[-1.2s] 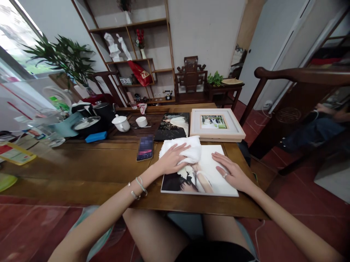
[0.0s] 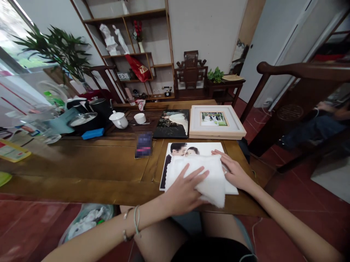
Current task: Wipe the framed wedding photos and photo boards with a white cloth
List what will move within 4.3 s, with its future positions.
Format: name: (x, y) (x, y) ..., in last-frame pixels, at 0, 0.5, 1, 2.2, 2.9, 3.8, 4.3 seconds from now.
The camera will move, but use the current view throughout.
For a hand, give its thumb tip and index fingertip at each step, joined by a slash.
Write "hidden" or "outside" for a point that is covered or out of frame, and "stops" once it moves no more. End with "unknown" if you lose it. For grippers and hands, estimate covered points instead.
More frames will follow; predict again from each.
white cloth: (198, 179) (179, 149) (191, 171) (200, 176) (202, 150) (180, 160) (190, 178)
left hand: (206, 203)/(207, 192) (188, 163)/(187, 161) (198, 193)/(200, 185) (219, 195)/(215, 190) (212, 150)/(219, 149) (191, 178)/(191, 171) (200, 201)/(204, 194)

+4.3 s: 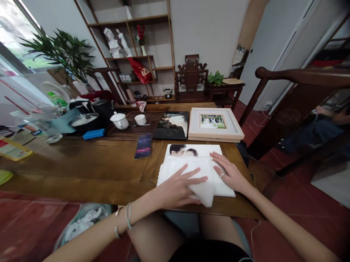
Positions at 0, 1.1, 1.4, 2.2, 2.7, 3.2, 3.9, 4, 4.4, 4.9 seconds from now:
white cloth: (188, 179) (179, 152) (193, 177) (192, 178) (184, 160) (187, 162) (191, 163) (186, 154) (184, 160) (181, 152)
left hand: (198, 203)/(201, 195) (185, 166)/(190, 164) (189, 194)/(199, 195) (188, 193)/(197, 190) (185, 177)/(189, 174) (188, 178)/(193, 176) (197, 183)/(201, 178) (193, 172)/(196, 167) (190, 178)/(194, 175) (187, 168)/(191, 164)

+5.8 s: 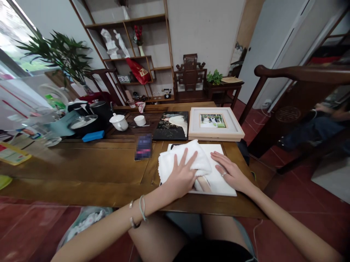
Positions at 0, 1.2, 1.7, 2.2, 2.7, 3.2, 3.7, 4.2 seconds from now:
white cloth: (184, 161) (190, 175) (183, 153) (202, 149) (186, 148) (190, 169) (186, 160) (184, 158)
left hand: (196, 178)/(196, 175) (185, 189)/(197, 187) (188, 167)/(191, 164) (211, 149)/(212, 149) (188, 151)/(191, 150) (193, 186)/(196, 181) (193, 177)/(193, 174) (192, 174)/(193, 171)

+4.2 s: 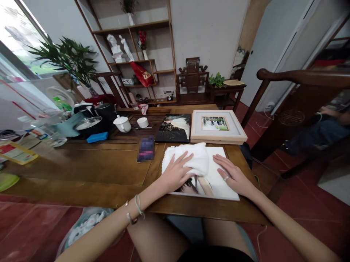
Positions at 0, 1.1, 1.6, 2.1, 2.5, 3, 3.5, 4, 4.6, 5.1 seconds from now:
white cloth: (186, 160) (191, 166) (185, 155) (198, 195) (199, 178) (197, 157) (191, 151) (199, 170) (206, 161) (183, 177)
left hand: (194, 176)/(195, 173) (202, 187)/(201, 183) (190, 170)/(193, 166) (200, 218)/(203, 213) (210, 198)/(207, 195) (205, 160)/(207, 155) (198, 158)/(200, 154) (207, 188)/(211, 186) (219, 178)/(218, 174) (187, 196)/(189, 198)
right hand: (219, 170)/(212, 160) (220, 170)/(212, 160) (219, 170)/(212, 160) (221, 171)/(212, 160) (219, 170)/(212, 160) (219, 170)/(212, 160) (219, 170)/(212, 159) (221, 168)/(212, 158) (230, 158)/(225, 150) (233, 157)/(228, 150)

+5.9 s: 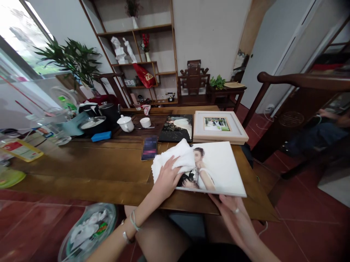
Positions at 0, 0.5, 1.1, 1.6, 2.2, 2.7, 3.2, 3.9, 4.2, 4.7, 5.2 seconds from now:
white cloth: (173, 160) (172, 160) (167, 158) (165, 156) (170, 157) (172, 160) (173, 160) (190, 170) (185, 158) (194, 184) (189, 156)
white wedding photo board: (207, 167) (229, 158) (228, 174) (215, 171) (209, 173) stops
left hand: (181, 172)/(184, 167) (176, 173)/(179, 169) (168, 166)/(171, 162) (164, 164)/(166, 172) (171, 169)/(175, 164) (176, 174)/(179, 171) (177, 175)/(181, 170) (189, 183)/(191, 183) (190, 172)/(193, 169) (192, 200)/(204, 197) (194, 173)/(200, 169)
right hand: (223, 190)/(227, 172) (249, 170)/(262, 161) (239, 206)/(218, 190) (203, 198)/(189, 189) (185, 196)/(178, 185) (190, 211)/(176, 199) (226, 170)/(223, 158) (223, 171)/(217, 161) stops

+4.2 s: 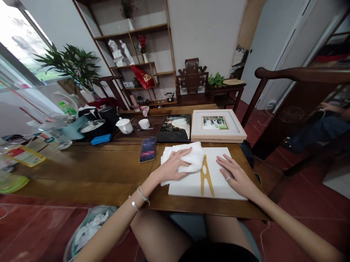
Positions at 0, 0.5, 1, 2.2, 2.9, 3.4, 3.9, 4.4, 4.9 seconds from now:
white cloth: (183, 159) (191, 185) (186, 157) (185, 170) (187, 169) (199, 189) (199, 155) (202, 169) (205, 156)
left hand: (188, 172)/(191, 169) (189, 200)/(201, 197) (192, 173)/(198, 169) (190, 184)/(195, 181) (191, 184)/(199, 181) (203, 207)/(211, 201) (210, 166)/(213, 161) (213, 186)/(214, 181) (216, 167)/(217, 162)

